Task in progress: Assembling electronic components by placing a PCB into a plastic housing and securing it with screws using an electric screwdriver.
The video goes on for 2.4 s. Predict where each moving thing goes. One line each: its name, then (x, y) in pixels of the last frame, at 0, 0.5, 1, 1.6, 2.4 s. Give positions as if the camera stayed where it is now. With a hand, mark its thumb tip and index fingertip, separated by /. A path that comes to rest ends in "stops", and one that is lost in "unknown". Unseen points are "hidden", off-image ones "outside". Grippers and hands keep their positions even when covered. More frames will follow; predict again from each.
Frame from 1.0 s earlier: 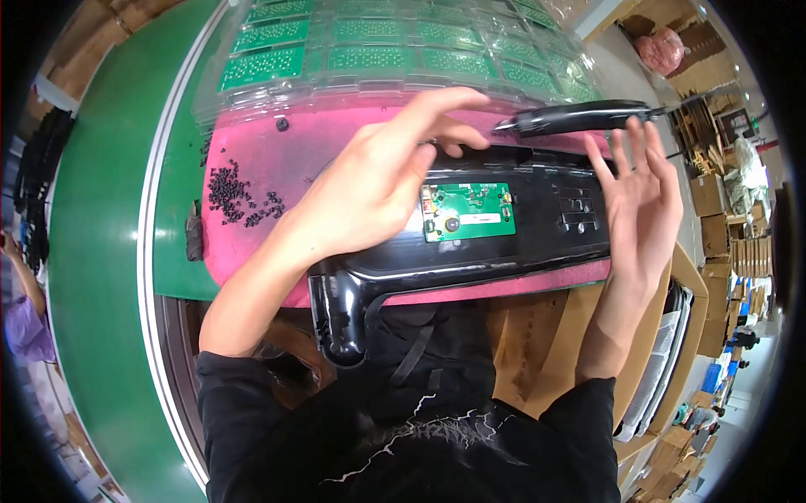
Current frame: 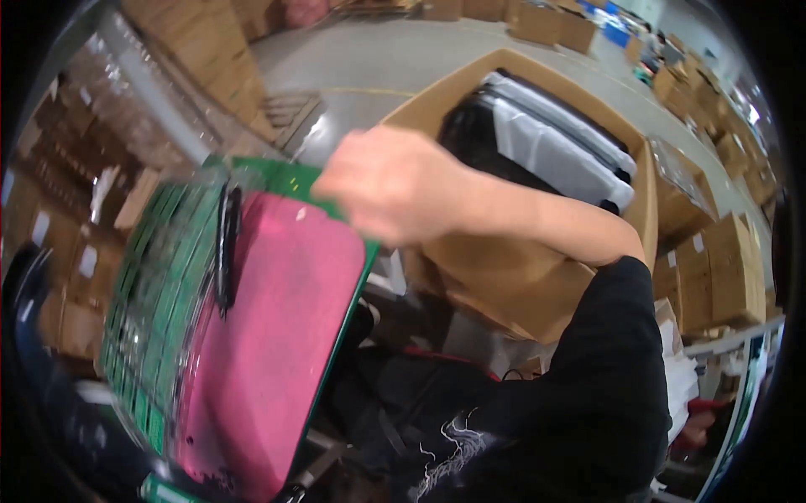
black plastic housing with green PCB: (101, 440) hidden hidden outside outside
empty black plastic housing: (504, 167) (517, 205) (565, 99) (277, 376) (276, 377)
right hand: (367, 209)/(346, 188) (526, 193)/(532, 184) (578, 63)/(569, 66) (373, 312)/(369, 310) (160, 412)/(141, 405)

